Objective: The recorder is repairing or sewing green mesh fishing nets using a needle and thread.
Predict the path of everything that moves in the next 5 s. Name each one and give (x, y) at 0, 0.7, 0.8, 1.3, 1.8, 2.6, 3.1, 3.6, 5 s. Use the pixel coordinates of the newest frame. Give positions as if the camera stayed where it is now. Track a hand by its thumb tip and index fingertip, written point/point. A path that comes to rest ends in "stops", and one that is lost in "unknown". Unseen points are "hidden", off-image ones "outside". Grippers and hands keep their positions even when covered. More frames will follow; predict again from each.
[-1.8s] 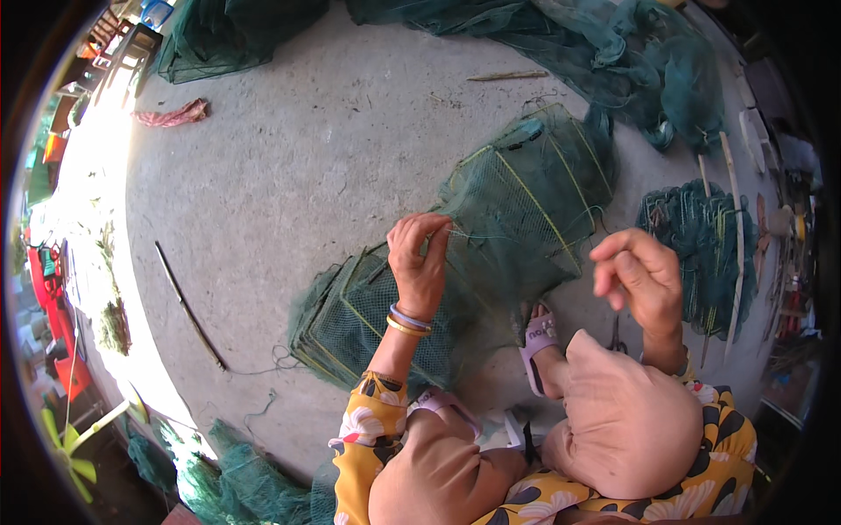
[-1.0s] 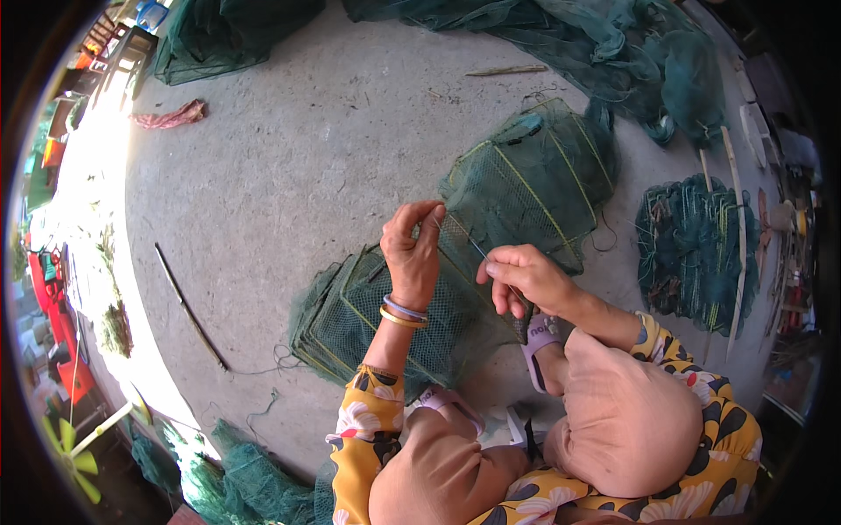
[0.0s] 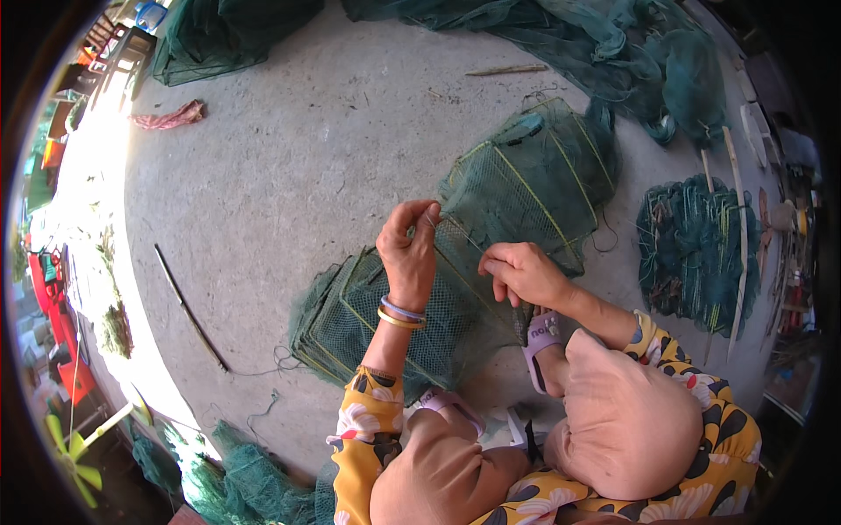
long netting needle: (469, 239) (471, 237) (472, 237) (463, 235) (443, 216) (527, 146) (508, 289) (484, 443) (471, 249)
left hand: (432, 210)/(431, 208) (433, 207)/(432, 205) (434, 206)/(432, 205) (428, 204)/(429, 203) (429, 216)/(428, 214) (457, 233)/(456, 226) (456, 234)/(454, 228) (454, 236)/(452, 221) (436, 222)/(434, 219)
right hand: (488, 265)/(485, 275) (488, 262)/(485, 273) (487, 262)/(485, 272) (483, 254)/(481, 248) (482, 248)/(478, 239) (507, 176)/(505, 182) (510, 300)/(507, 310) (495, 443)/(512, 424) (490, 266)/(483, 278)

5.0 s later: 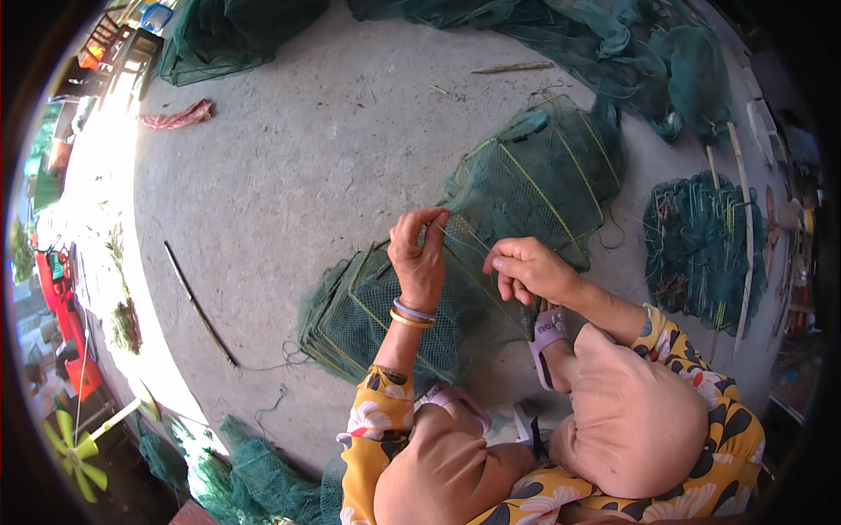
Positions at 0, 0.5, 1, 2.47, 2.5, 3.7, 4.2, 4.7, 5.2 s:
green mesh fishing trap: (468, 253) (467, 252) (465, 252) (467, 254) (468, 254) (469, 253) (476, 250) (483, 233) (483, 233)
long netting needle: (477, 244) (471, 234) hidden (467, 228) (467, 226) hidden hidden hidden (562, 267)
left hand: (443, 218)/(440, 215) (441, 218)/(438, 216) (436, 216)/(433, 213) (457, 227)/(452, 221) (458, 227)/(453, 222) (457, 242)/(449, 222) (467, 226)/(465, 225) (471, 246)/(466, 233) (519, 315)/(532, 295)

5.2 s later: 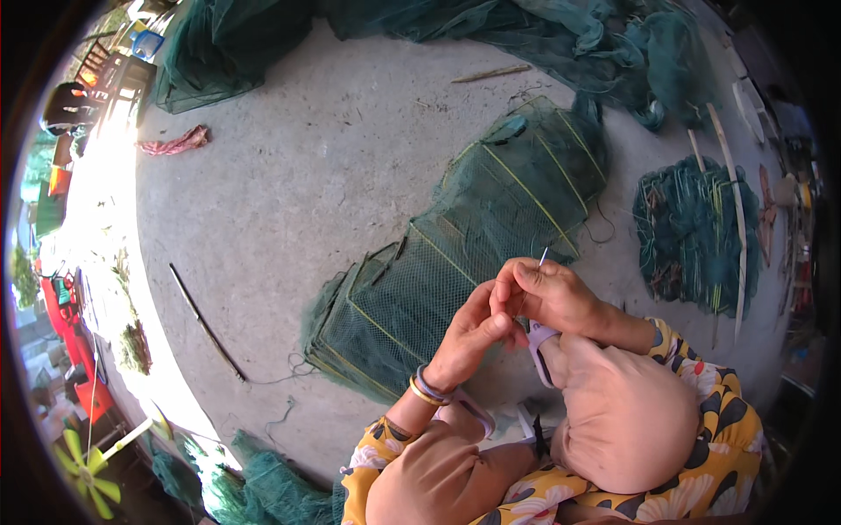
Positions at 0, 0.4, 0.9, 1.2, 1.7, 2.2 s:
long netting needle: (540, 262) (503, 284) (353, 264) (310, 255) (226, 323) hidden
black-handled scissors: hidden hidden (612, 321) (605, 319) (605, 315) (563, 303)
left hand: (501, 312)/(516, 292) (482, 317)/(488, 307) (371, 303)/(387, 308) (346, 300)/(364, 300) (270, 328)/(291, 323) (276, 324)/(296, 322)
right hand: (521, 263)/(506, 299) (519, 303)/(506, 277) (605, 342)/(612, 332) (602, 342)/(615, 328) (602, 332)/(610, 317) (557, 326)/(552, 315)

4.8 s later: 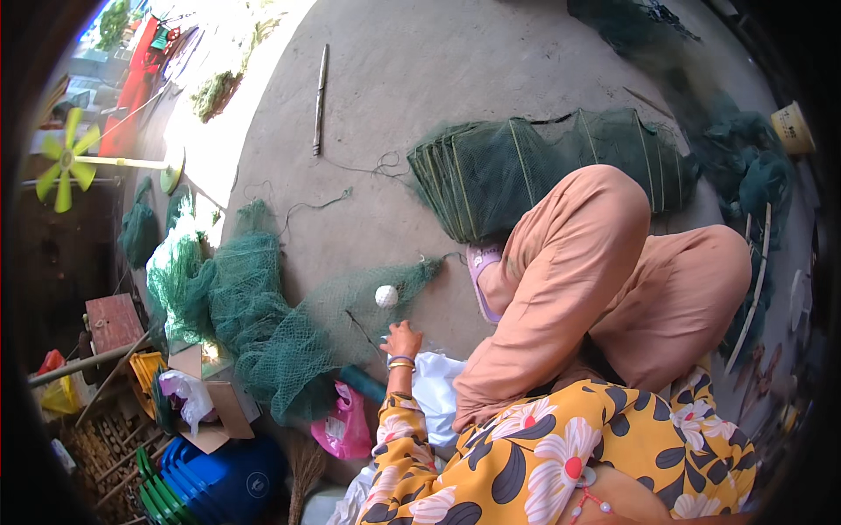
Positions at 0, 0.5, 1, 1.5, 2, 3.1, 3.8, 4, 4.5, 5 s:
green mesh fishing trap: (539, 164) (539, 164) (548, 168) (563, 145) (565, 154) (612, 144) (604, 136) (598, 135) (588, 127) (573, 134)
left hand: (411, 334)/(394, 330) (366, 311)/(363, 311) (401, 212)/(406, 218) (424, 180)/(423, 184) (415, 174)/(414, 179) (531, 177)/(525, 172) (456, 166)/(449, 160) (458, 166)/(452, 160) (461, 167)/(454, 162) (472, 166)/(466, 159)
right hand: (703, 345)/(702, 341) (639, 248)/(638, 248) (587, 198)/(591, 200) (610, 199)/(612, 196) (631, 210)/(632, 209) (532, 216)/(527, 205) (597, 191)/(603, 199) (589, 193)/(601, 192) (602, 190)/(608, 194) (531, 198)/(537, 195)

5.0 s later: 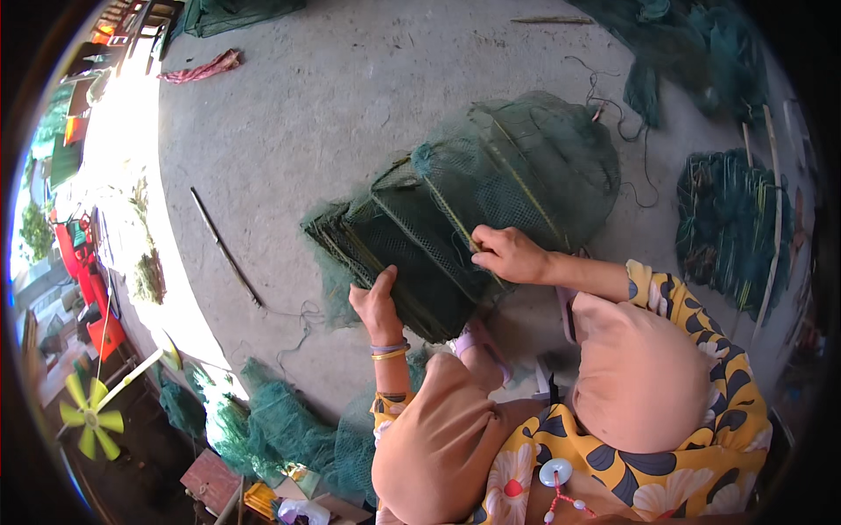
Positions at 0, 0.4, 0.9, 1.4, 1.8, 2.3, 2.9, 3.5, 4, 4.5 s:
green mesh fishing trap: (460, 210) (427, 224) (421, 224) (428, 228) (465, 199) (462, 202) (457, 209) (456, 210) (453, 208) (465, 201)
left hand: (384, 273)/(376, 266) (386, 268)/(376, 259) (394, 263)/(385, 255) (400, 257)/(391, 248) (401, 257)/(391, 251) (402, 254)/(393, 249) stops
right hand: (468, 264)/(475, 250) (437, 289)/(439, 266) (429, 305)/(429, 286) (511, 157)/(518, 154) (636, 87)/(629, 82) (630, 104)/(624, 102) (608, 113)/(604, 114) (617, 133)/(617, 128) (554, 169)/(563, 160) (574, 154)/(587, 154)

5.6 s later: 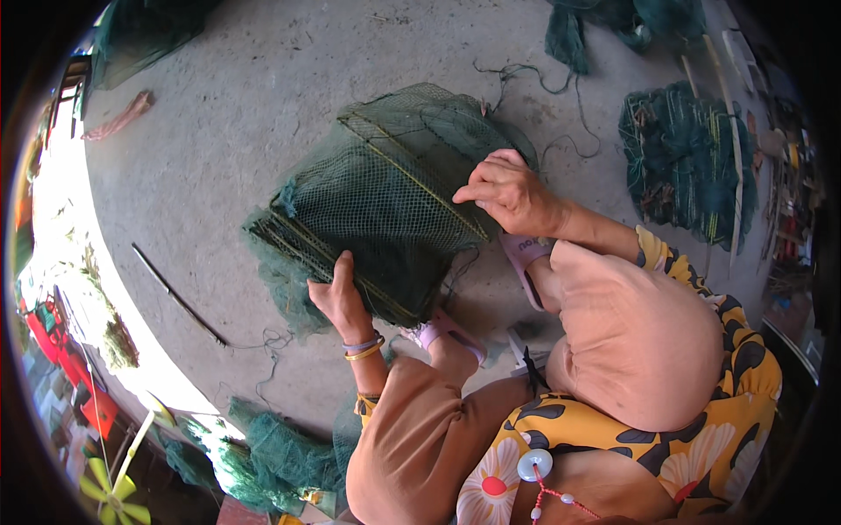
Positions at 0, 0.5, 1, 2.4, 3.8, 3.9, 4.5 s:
green mesh fishing trap: (388, 197) (385, 203) (392, 196) (386, 193) (375, 210) stops
left hand: (344, 254)/(338, 249) (340, 264)/(332, 253) (348, 264)/(338, 253) (322, 250)/(316, 276) (344, 405)/(342, 399) (370, 401)/(369, 395) (437, 369)/(435, 370)
right hand: (481, 200)/(464, 201) (500, 174)/(465, 173) (505, 150)/(490, 123) (592, 235)/(587, 230) (504, 117)/(517, 120) (508, 114)/(522, 118) (457, 170)/(468, 170)

